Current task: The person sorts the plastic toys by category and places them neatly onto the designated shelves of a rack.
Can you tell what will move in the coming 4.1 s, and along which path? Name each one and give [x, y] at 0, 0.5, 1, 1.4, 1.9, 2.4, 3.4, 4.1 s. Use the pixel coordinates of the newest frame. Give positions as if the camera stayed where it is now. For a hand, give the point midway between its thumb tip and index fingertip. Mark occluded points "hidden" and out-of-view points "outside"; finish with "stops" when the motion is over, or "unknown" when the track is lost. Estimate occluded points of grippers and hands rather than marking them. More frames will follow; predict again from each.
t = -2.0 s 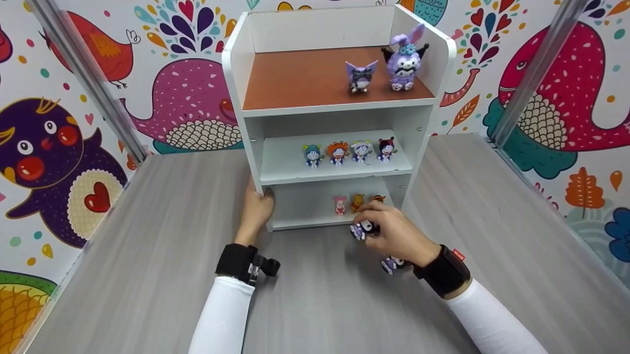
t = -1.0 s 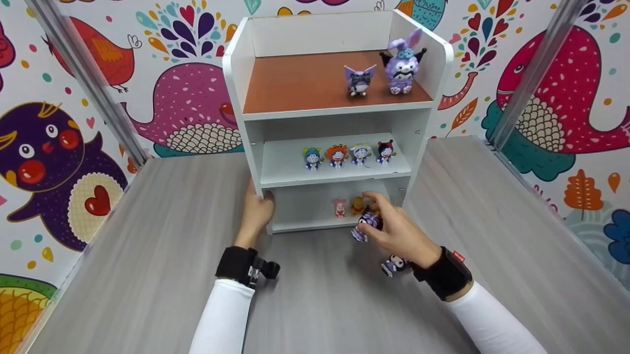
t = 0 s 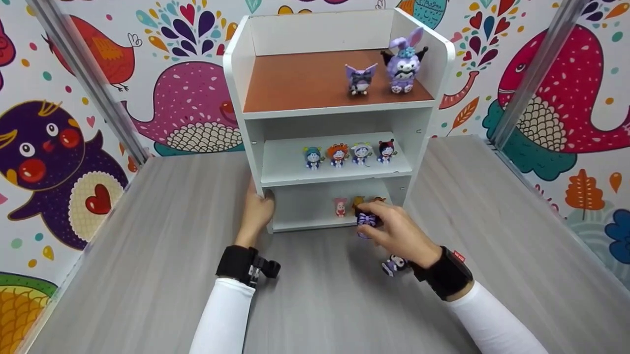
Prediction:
black-eared Kuromi figure with purple bow: [367, 223] [369, 223] [377, 186] [364, 112] [348, 81] [338, 76] [324, 76] [323, 76]
right hand: [357, 224] [363, 226] [369, 193] [356, 119] [340, 84] [331, 77] [315, 78] [315, 79]

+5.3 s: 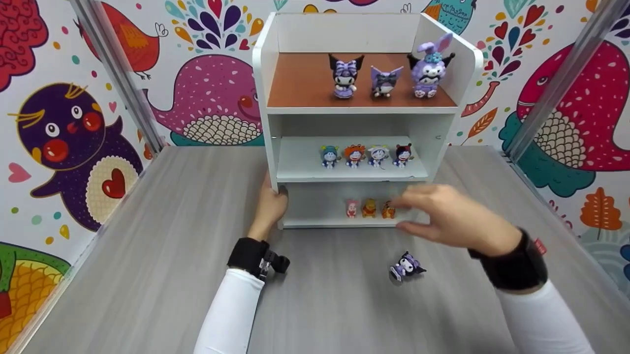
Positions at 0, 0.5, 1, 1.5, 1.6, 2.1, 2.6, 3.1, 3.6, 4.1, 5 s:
black-eared Kuromi figure with striped bow: [406, 266] [406, 266] [405, 265] [403, 266] [404, 266] [400, 265] [398, 260] [399, 259] [396, 254] [395, 250] [388, 232]
right hand: [393, 225] [398, 262] [403, 269] [402, 273] [402, 274] [403, 274] [398, 271] [397, 271] [390, 265] [380, 254] [383, 237]

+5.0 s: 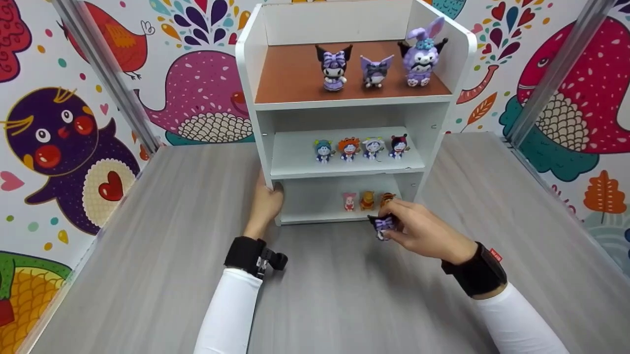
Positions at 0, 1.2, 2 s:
black-eared Kuromi figure with striped bow: [384, 226] [318, 76] [283, 62]
right hand: [381, 231] [316, 80] [285, 58]

